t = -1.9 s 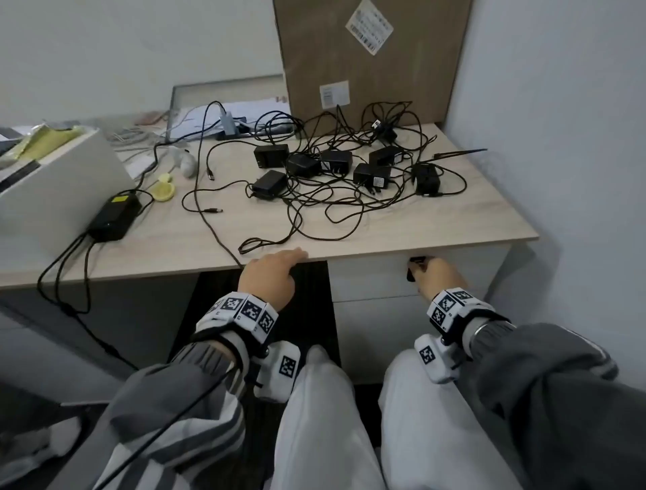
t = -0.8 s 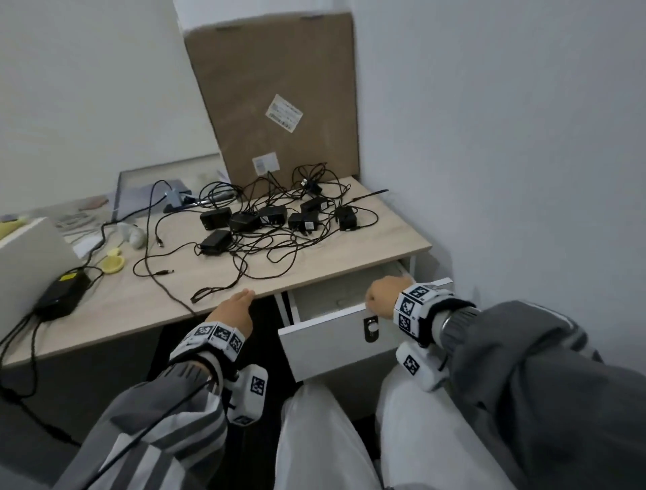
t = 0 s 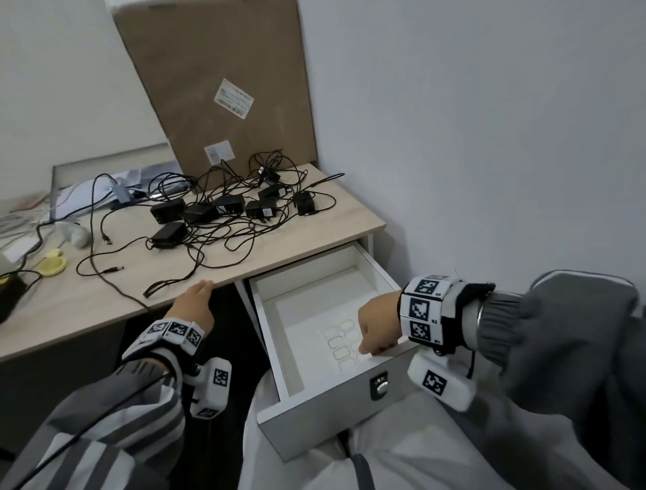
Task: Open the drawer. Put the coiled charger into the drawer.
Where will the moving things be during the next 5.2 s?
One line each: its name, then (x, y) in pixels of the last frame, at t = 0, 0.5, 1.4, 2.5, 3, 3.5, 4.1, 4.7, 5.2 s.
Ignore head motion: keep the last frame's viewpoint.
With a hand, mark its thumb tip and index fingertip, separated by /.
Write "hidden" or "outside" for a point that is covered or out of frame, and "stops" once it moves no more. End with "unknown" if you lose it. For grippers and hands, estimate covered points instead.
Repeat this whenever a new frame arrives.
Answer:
white desk drawer: (331, 341) (348, 326) stops
black charger with cable: (305, 203) (305, 203) (305, 203) (286, 224) (281, 210) (209, 106) (176, 76) (267, 161) (278, 205)
left hand: (198, 313)/(207, 278) (210, 255)/(221, 246) (248, 227)/(254, 223) (274, 223)/(267, 216) (280, 211)/(270, 217) (202, 106)/(213, 117) (172, 75)/(183, 90) (259, 158)/(257, 165) (278, 219)/(273, 198)
right hand: (362, 347)/(386, 353) (304, 247)/(309, 255) (308, 181)/(306, 186) (297, 217)/(297, 214) (309, 205)/(311, 201) (274, 179)/(279, 158) (264, 159)/(266, 170) (282, 155)/(288, 159) (287, 167)/(292, 168)

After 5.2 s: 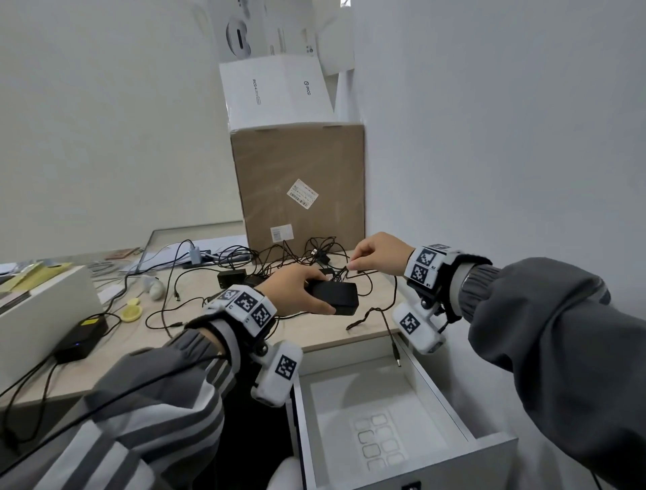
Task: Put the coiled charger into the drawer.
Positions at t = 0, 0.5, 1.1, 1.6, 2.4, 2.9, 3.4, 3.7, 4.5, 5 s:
black charger with cable: (334, 296) (337, 302) (319, 291) (295, 244) (290, 227) (219, 216) (240, 226) (274, 221) (305, 219) (352, 287)
left hand: (335, 311)/(331, 291) (338, 316)/(333, 295) (324, 300)/(308, 293) (286, 235)/(299, 241) (278, 214)/(301, 223) (208, 211)/(227, 218) (237, 219)/(242, 224) (264, 212)/(279, 219) (296, 207)/(311, 216) (350, 273)/(353, 285)
right hand: (346, 266)/(350, 267) (354, 271)/(358, 274) (336, 279)/(338, 286) (334, 301)/(332, 317) (362, 316)/(361, 323) (391, 294)/(380, 301) (396, 326)/(398, 329) (382, 352)/(396, 344) (341, 322)/(334, 316) (360, 307)/(365, 320)

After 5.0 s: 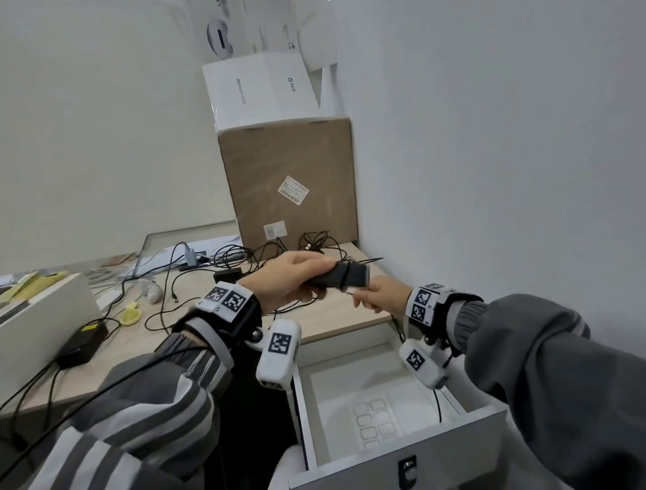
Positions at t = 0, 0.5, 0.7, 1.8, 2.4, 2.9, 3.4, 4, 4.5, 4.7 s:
black charger with cable: (341, 275) (341, 328) (330, 325) (329, 274) (328, 309) (299, 277) (320, 279) (314, 315) (293, 261) (314, 264)
left hand: (337, 261)/(341, 272) (344, 329)/(339, 319) (334, 335)/(327, 316) (316, 270)/(324, 270) (329, 312)/(325, 298) (308, 275)/(289, 275) (307, 273)/(314, 275) (322, 315)/(310, 307) (298, 266)/(284, 260) (308, 267)/(310, 262)
right hand: (351, 294)/(356, 306) (366, 266)/(364, 279) (359, 264)/(357, 277) (325, 300)/(327, 313) (344, 292)/(343, 297) (328, 286)/(314, 276) (336, 298)/(331, 309) (333, 298)/(339, 315) (325, 293)/(313, 301) (327, 292)/(322, 307)

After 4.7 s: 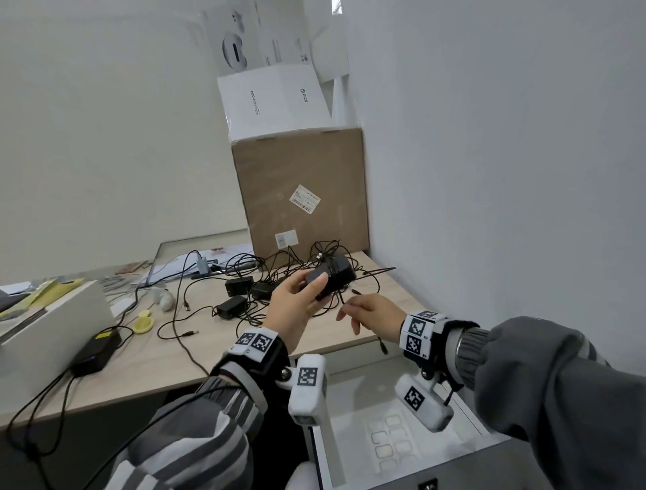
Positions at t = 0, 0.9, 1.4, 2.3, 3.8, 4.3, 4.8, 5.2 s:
black charger with cable: (330, 276) (324, 309) (342, 311) (379, 381) (383, 373) (389, 375) (399, 369) (404, 367)
left hand: (325, 279)/(326, 274) (334, 306)/(323, 304) (331, 286)/(333, 301) (382, 373)/(377, 383) (380, 367)/(380, 376) (395, 366)/(385, 387) (402, 361)/(397, 384) (403, 364)/(399, 377)
right hand: (343, 304)/(338, 319) (345, 309)/(336, 310) (341, 319)/(348, 316) (428, 368)/(440, 374) (409, 376)/(398, 369) (430, 377)/(436, 383) (437, 379)/(446, 383) (440, 380)/(449, 380)

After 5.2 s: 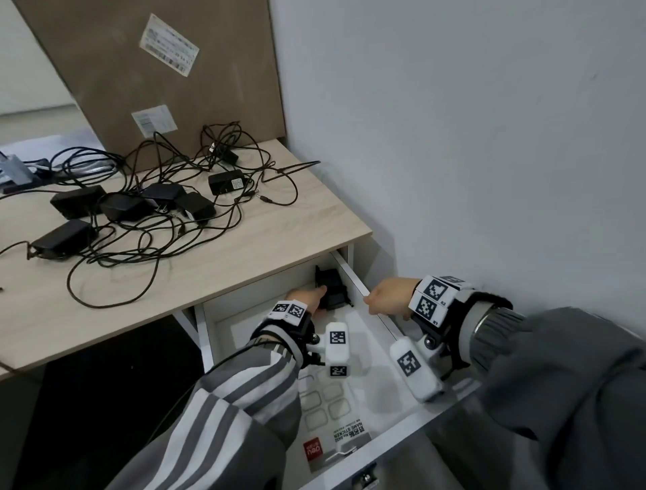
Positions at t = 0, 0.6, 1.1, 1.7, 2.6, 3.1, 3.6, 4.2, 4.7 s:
black charger with white label: (226, 182) (226, 182) (226, 182) (226, 182) outside (232, 44) (253, 235) (236, 257) (172, 230)
left hand: (329, 285)/(325, 299) (298, 295)/(304, 302) (181, 240)/(198, 236) (158, 157)/(170, 156) (157, 88)/(149, 82) (171, 72)/(216, 127) (270, 249)/(277, 206) (232, 296)/(235, 249) (177, 239)/(155, 219)
right hand: (373, 307)/(385, 310) (353, 309)/(363, 301) (263, 232)/(265, 238) (207, 158)/(214, 155) outside (211, 50)/(252, 31) (326, 219)/(285, 164) (265, 229)/(237, 223) (293, 203)/(277, 217)

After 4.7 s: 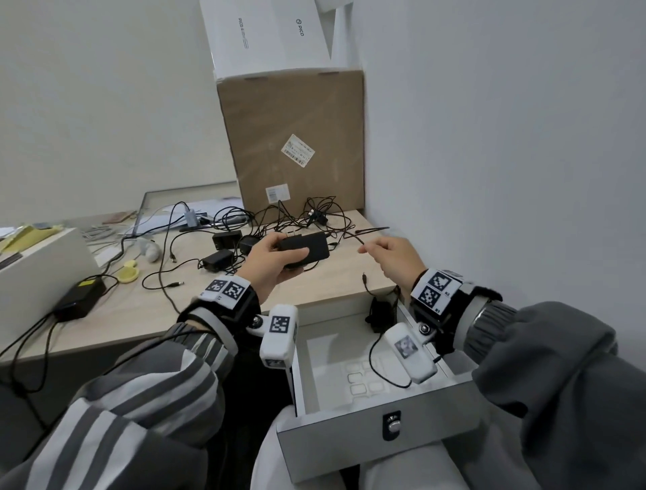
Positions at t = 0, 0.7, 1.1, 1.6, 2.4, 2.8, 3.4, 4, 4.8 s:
black charger with white label: (304, 249) (343, 323) (343, 321) (325, 275) (354, 315) (346, 326) (345, 330) (318, 250) (341, 303)
left hand: (307, 253)/(298, 242) (342, 317)/(350, 311) (344, 315)/(349, 310) (323, 267)/(325, 270) (351, 304)/(350, 300) (350, 315)/(344, 311) (349, 319)/(340, 315) (305, 244)/(309, 250) (342, 286)/(338, 291)
right hand: (370, 242)/(360, 249) (351, 288)/(357, 285) (344, 287)/(350, 284) (344, 272)/(330, 271) (358, 294)/(372, 296) (352, 294)/(356, 311) (354, 294)/(354, 302) (345, 296)/(338, 295) (374, 277)/(373, 289)

